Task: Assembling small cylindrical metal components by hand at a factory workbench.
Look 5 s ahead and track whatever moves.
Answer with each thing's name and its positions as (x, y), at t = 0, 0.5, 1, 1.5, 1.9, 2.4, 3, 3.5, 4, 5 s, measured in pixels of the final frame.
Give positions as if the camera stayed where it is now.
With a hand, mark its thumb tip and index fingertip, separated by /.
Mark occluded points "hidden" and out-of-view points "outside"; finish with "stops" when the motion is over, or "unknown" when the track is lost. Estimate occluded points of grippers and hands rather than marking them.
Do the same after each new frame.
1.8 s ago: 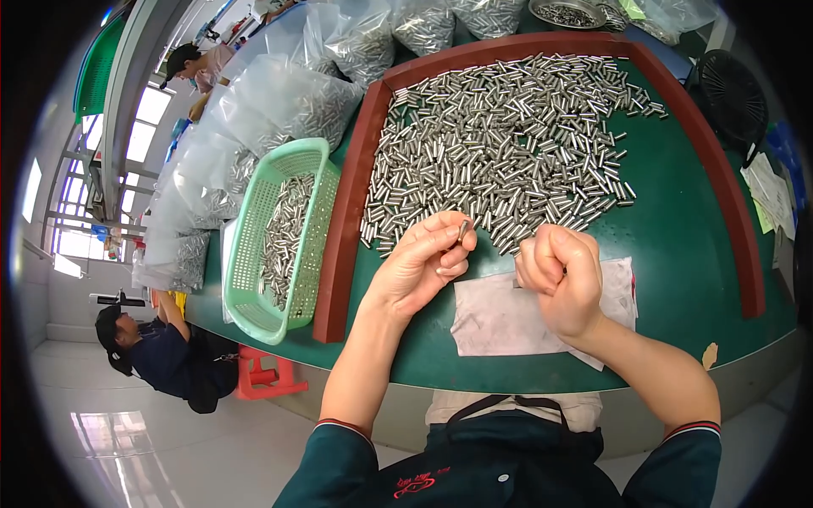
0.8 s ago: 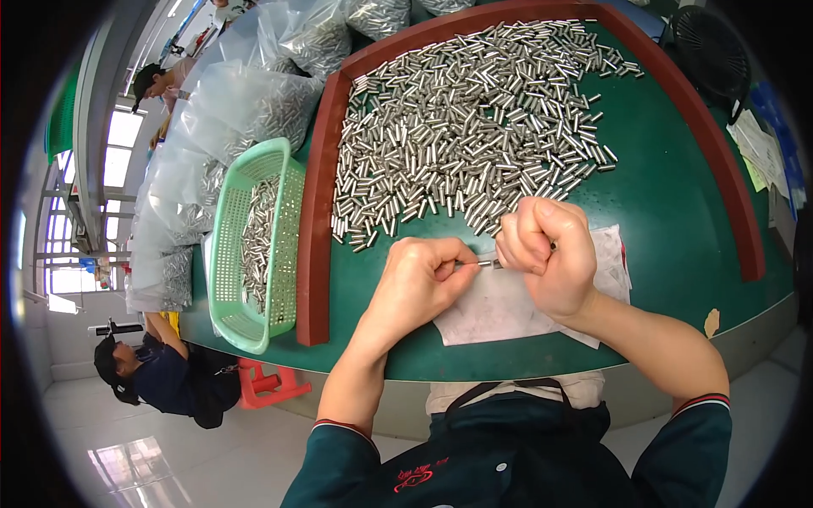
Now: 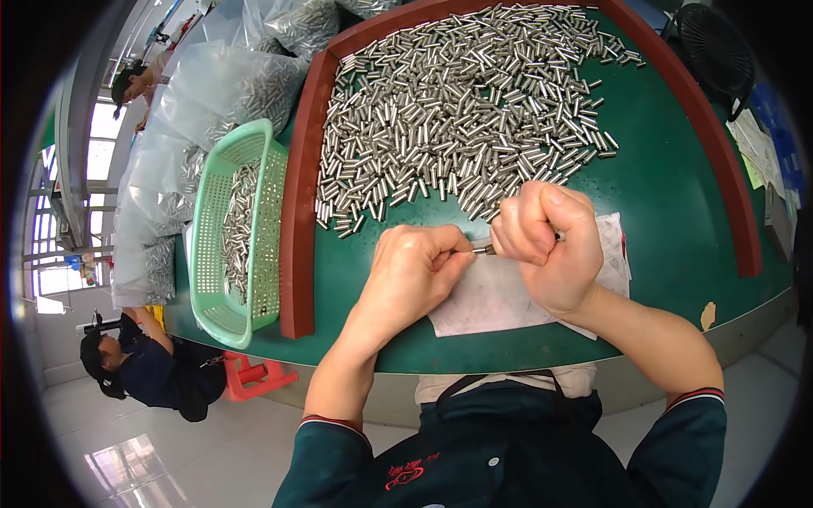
small metal hand tool: (492, 249) (488, 250) (487, 248) (487, 250) (489, 245) (488, 251) (486, 258) (491, 254) (480, 267) (597, 266)
small steel pin: (479, 250) (457, 225) hidden hidden hidden hidden hidden hidden hidden hidden
left hand: (460, 258)/(455, 257) (446, 230)/(442, 232) (393, 174)/(396, 190) (423, 204)/(411, 193) (291, 193)/(291, 180) (370, 205)/(356, 201) (390, 215)/(386, 219) (354, 435)/(345, 439) (343, 423)/(328, 401) (409, 227)/(397, 213)
right hand: (541, 187)/(549, 244) (528, 198)/(542, 250) (533, 194)/(542, 245) (527, 198)/(540, 246) (529, 192)/(539, 241) unknown

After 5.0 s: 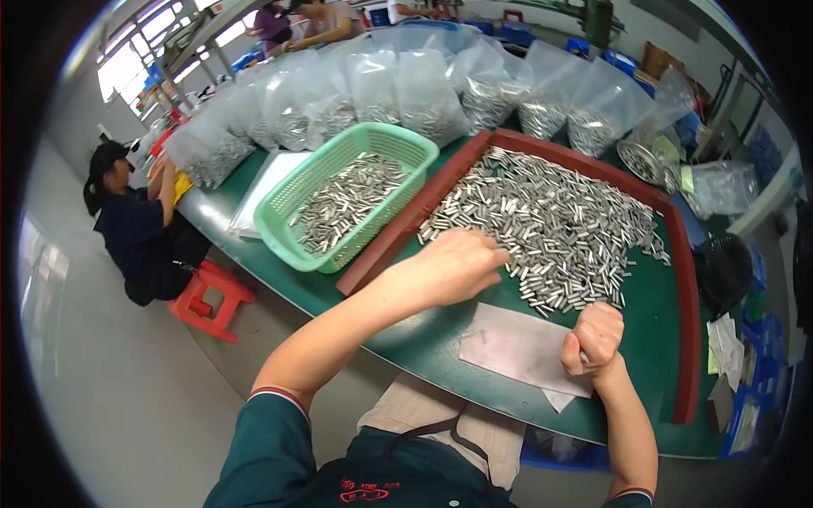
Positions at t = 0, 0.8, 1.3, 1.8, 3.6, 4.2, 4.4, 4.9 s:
small metal hand tool: (584, 358) hidden hidden hidden hidden hidden (600, 351) (601, 354)
left hand: (490, 281)/(489, 268) (643, 249)/(650, 229) (656, 263)/(658, 249) (577, 231)/(579, 225) (646, 160)/(650, 157) (585, 209)/(595, 205) (538, 225)/(545, 219) (536, 238)/(543, 228)
right hand: (567, 336)/(585, 346) (553, 341)/(570, 351) (555, 336)/(573, 348) (559, 332)/(574, 344) (535, 348)/(553, 359) (563, 338)/(580, 350) (588, 324)/(604, 338) (587, 326)/(603, 342)

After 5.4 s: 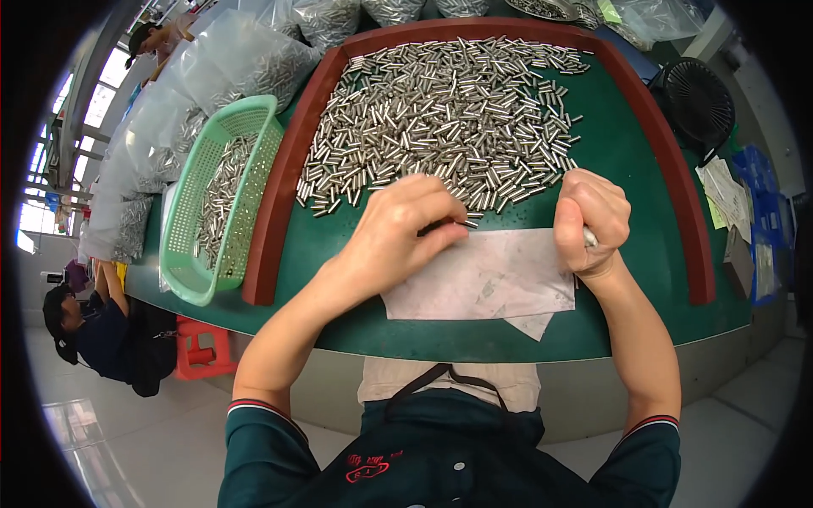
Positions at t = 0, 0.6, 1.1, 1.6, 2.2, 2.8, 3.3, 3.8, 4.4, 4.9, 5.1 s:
small metal hand tool: (589, 237) (482, 237) (478, 239) stops
small steel pin: hidden (462, 251) (462, 252) (463, 252) (463, 253) (464, 251) (444, 227) (423, 205) hidden hidden hidden
small steel pin: hidden hidden hidden hidden hidden hidden hidden hidden hidden (463, 217) (462, 251)
left hand: (454, 227)/(451, 216) (448, 258)/(442, 253) (448, 259)/(443, 257) (448, 258)/(442, 256) (448, 259)/(443, 257) (448, 257)/(440, 256) (433, 230)/(435, 219) (411, 198)/(435, 203) (438, 218)/(437, 208) (447, 224)/(445, 218) (445, 258)/(447, 250)
right hand: (555, 200)/(572, 220) (556, 173)/(551, 234) (552, 175)/(540, 239) (548, 180)/(538, 242) (547, 180)/(538, 244) (509, 198)/(510, 256) (521, 189)/(520, 245) (522, 187)/(525, 245) (522, 188)/(523, 244) (523, 187)/(523, 242) (528, 184)/(525, 240)

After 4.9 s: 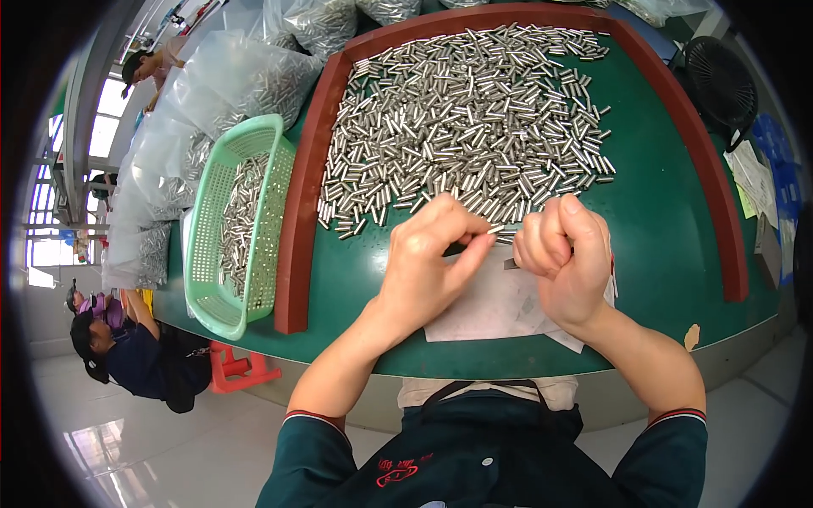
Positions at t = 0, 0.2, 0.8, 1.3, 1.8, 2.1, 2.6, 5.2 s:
small steel pin: (495, 229) (497, 264) (494, 265) (495, 264) (463, 230) (422, 252) hidden hidden
left hand: (479, 238)/(477, 233) (480, 273)/(481, 265) (477, 271)/(479, 266) (479, 273)/(478, 271) (451, 230)/(471, 224) (417, 217)/(434, 230) (473, 245)/(479, 231) (470, 277)/(472, 274)
right hand: (560, 199)/(563, 258) (565, 195)/(565, 256) (573, 192)/(569, 258) (557, 213)/(551, 275) (561, 200)/(564, 262) stops

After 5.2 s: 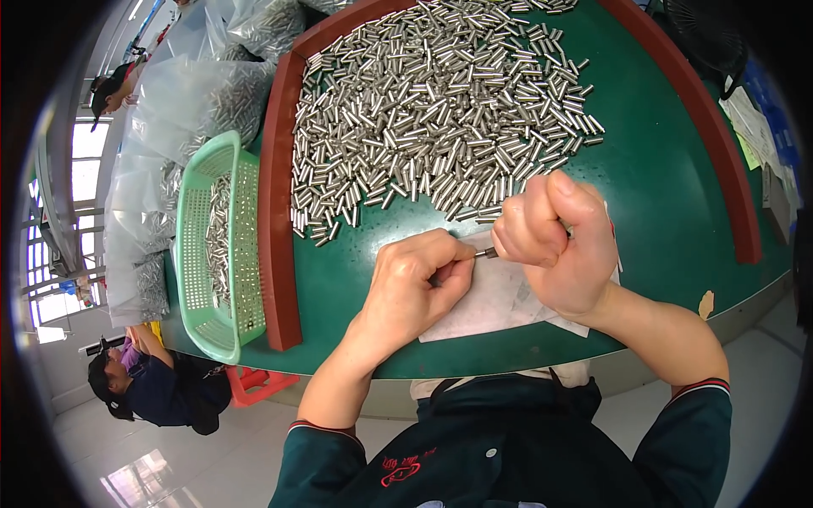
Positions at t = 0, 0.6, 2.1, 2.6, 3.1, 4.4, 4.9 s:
left hand: (458, 267)/(459, 264) (455, 262)/(454, 260) (461, 261)/(458, 257) (461, 261)/(456, 258) (462, 262)/(458, 259) (423, 209)/(428, 216) (453, 208)/(446, 199)

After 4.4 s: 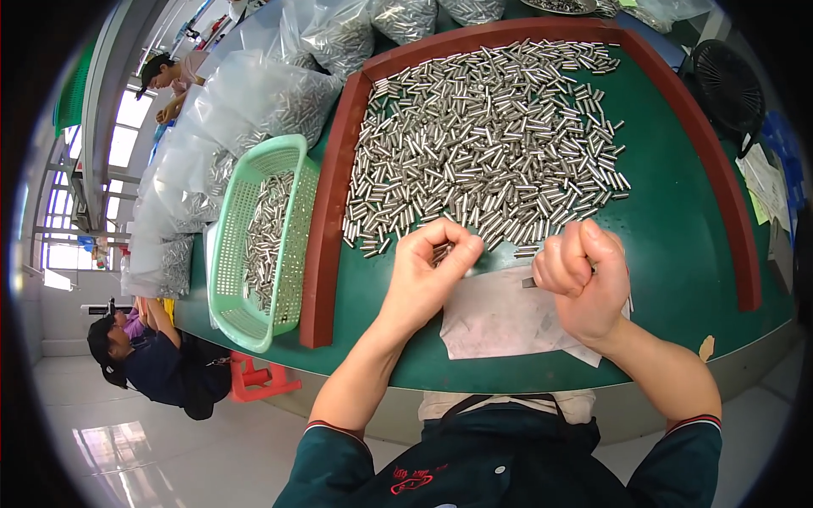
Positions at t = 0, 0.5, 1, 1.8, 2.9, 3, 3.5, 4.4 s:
left hand: (470, 240)/(473, 247) (493, 243)/(489, 234) (493, 290)/(491, 286) (496, 290)/(490, 292) (443, 227)/(462, 245) (478, 243)/(477, 244) (502, 244)/(498, 236) (494, 300)/(487, 294)
right hand: (582, 223)/(586, 279) (579, 220)/(584, 280) (586, 213)/(587, 275) (572, 241)/(571, 300) (570, 223)/(576, 278) (571, 221)/(577, 277) (570, 217)/(577, 275) (581, 215)/(581, 279)

